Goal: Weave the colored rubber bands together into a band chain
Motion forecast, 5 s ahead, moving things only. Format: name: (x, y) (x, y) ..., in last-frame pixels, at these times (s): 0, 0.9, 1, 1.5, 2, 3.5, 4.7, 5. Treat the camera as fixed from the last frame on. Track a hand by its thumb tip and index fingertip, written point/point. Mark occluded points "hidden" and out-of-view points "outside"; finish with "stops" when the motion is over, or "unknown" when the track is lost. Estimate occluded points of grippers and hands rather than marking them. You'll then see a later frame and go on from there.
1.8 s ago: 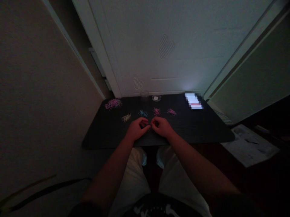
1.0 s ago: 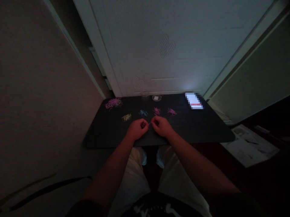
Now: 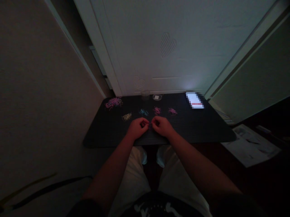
small pink rubber band: hidden hidden hidden hidden hidden (159, 112) (152, 123) (153, 122)
right hand: (153, 125)/(152, 125) (153, 124)/(152, 125) (153, 125)/(152, 125) (153, 125)/(152, 125) (153, 123)/(152, 124) (160, 112)/(161, 113) (154, 125)/(153, 125) (154, 123)/(154, 124)

